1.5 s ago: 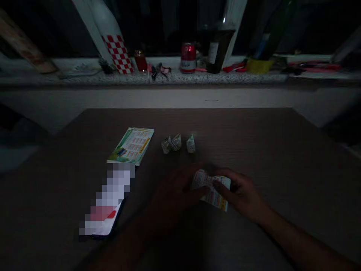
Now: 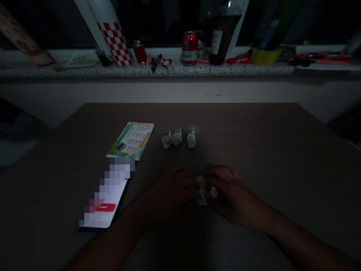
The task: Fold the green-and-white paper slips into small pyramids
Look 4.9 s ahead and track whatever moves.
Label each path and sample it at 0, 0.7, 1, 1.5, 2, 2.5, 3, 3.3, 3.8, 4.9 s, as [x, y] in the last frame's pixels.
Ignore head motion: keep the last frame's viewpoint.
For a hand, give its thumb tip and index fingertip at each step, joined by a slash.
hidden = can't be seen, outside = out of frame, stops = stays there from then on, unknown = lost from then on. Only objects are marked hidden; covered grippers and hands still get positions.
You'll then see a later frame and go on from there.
green-and-white printed paper slip: [203, 190] [203, 189] [203, 188] [202, 187] [202, 187] [203, 187] [202, 186] [202, 187] [201, 187] [208, 183]
left hand: [197, 204]/[203, 203] [196, 185]/[195, 188] [196, 185]/[195, 187] [196, 186]/[194, 187] [196, 185]/[194, 186] [197, 186]/[195, 186] [200, 191]/[195, 186] [202, 195]/[195, 188] [181, 187]/[188, 183] [202, 191]/[204, 193]
right hand: [213, 199]/[206, 192] [213, 198]/[207, 193] [212, 197]/[207, 194] [208, 197]/[207, 193] [208, 195]/[206, 192] [207, 197]/[198, 186] [207, 198]/[198, 186] [208, 199]/[197, 185] [207, 199]/[198, 186] [218, 193]/[215, 196]

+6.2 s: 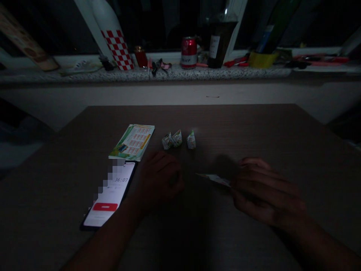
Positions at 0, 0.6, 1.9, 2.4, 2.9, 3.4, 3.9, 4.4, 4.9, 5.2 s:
green-and-white printed paper slip: [215, 179] [211, 180] [211, 180] [209, 187] [206, 187] [206, 192] [207, 183] stops
left hand: [182, 175]/[182, 177] [201, 187]/[203, 191] [200, 193]/[198, 197] [201, 194]/[203, 193] [200, 183]/[198, 177] [205, 184]/[203, 176] [201, 186]/[201, 185] [204, 190]/[210, 187] [199, 189]/[205, 186] [203, 188]/[203, 191]
right hand: [232, 188]/[230, 194] [220, 192]/[219, 193] [225, 185]/[226, 189] [217, 192]/[215, 190] [212, 186]/[214, 192] [210, 185]/[209, 189] [215, 183]/[215, 185] [215, 184]/[218, 184] [224, 177]/[222, 170] [216, 183]/[216, 180]

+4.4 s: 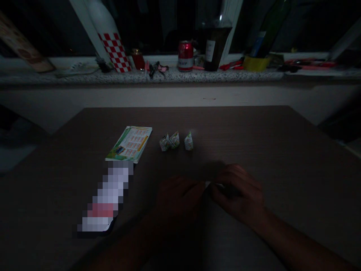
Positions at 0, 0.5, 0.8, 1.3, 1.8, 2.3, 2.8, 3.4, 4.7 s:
green-and-white printed paper slip: [207, 184] [207, 181] [206, 182] [209, 183] [205, 184] [202, 200] [207, 184] [205, 187] [203, 185]
left hand: [201, 191]/[207, 188] [196, 190]/[203, 187] [200, 189]/[200, 191] [201, 191]/[207, 185] [198, 185]/[201, 181] [197, 182]/[205, 177] [209, 213]/[211, 178] [199, 204]/[208, 198] [196, 187]/[194, 190]
right hand: [212, 184]/[214, 185] [220, 177]/[219, 171] [213, 184]/[213, 181] [210, 186]/[209, 183] [213, 183]/[211, 182] [211, 187]/[206, 180] [214, 174]/[209, 177] [210, 183]/[206, 181] [213, 193]/[211, 194]

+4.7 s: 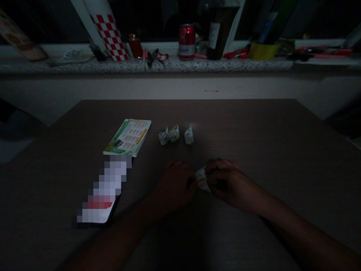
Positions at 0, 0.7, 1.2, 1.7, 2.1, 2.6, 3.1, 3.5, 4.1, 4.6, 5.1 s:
left hand: [195, 182]/[193, 185] [197, 181]/[194, 183] [197, 181]/[195, 182] [197, 182]/[195, 182] [194, 180]/[192, 180] [193, 181]/[192, 179] [194, 180]/[192, 179] [195, 179]/[192, 178] [197, 186]/[189, 179] [181, 178]/[182, 177] [195, 186]/[197, 183]
right hand: [213, 187]/[210, 189] [208, 190]/[209, 189] [210, 188]/[208, 190] [210, 189]/[207, 188] [206, 190]/[202, 180] [207, 189]/[205, 169] [206, 189]/[200, 180] [205, 191]/[198, 182] [206, 190]/[197, 181] [205, 191]/[197, 180] [205, 187]/[201, 187]

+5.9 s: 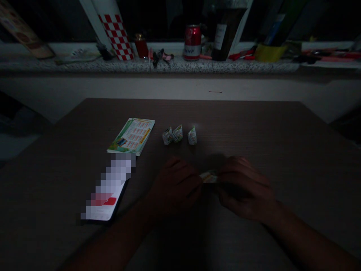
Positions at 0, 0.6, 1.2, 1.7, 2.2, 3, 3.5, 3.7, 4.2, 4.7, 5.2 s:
green-and-white printed paper slip: [208, 178] [211, 183] [209, 184] [211, 183] [214, 188] [203, 186] stops
left hand: [201, 183]/[200, 186] [204, 190]/[202, 194] [199, 187]/[198, 190] [199, 188]/[200, 189] [202, 191]/[204, 185] [201, 199]/[204, 186] [199, 195]/[200, 192] [197, 189]/[198, 191] [197, 186]/[196, 186] [195, 184]/[192, 186] [197, 183]/[193, 186]
right hand: [220, 187]/[217, 183] [218, 190]/[217, 195] [224, 191]/[221, 192] [227, 190]/[224, 187] [221, 180]/[216, 177] [210, 196]/[200, 186] [211, 196]/[201, 188] [211, 192]/[203, 190] [208, 185]/[201, 185] [208, 184]/[202, 182] [204, 186]/[201, 182]

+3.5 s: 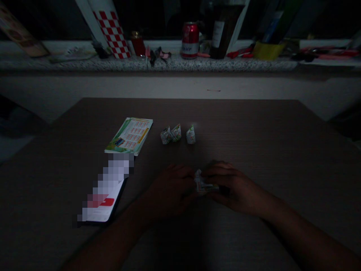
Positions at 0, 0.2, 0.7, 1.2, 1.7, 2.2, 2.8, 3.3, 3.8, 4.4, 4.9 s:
green-and-white printed paper slip: [201, 184] [201, 184] [201, 184] [200, 184] [199, 184] [203, 184] [201, 184] [198, 183] [206, 177] [211, 174] [212, 173]
left hand: [198, 194]/[199, 191] [196, 189]/[197, 190] [196, 185]/[195, 186] [194, 183]/[191, 186] [196, 182]/[192, 185] [198, 183]/[191, 185] [186, 185]/[179, 187] [184, 185]/[184, 186] [193, 181]/[195, 180] [199, 178]/[197, 180] [198, 174]/[196, 182]
right hand: [210, 195]/[200, 187] [210, 191]/[202, 189] [207, 185]/[200, 184] [207, 183]/[201, 181] [203, 185]/[200, 181] [215, 184]/[202, 177] [216, 184]/[203, 177] [208, 185]/[197, 169] [208, 176]/[213, 171] [214, 172]/[224, 172] [213, 171]/[225, 170]

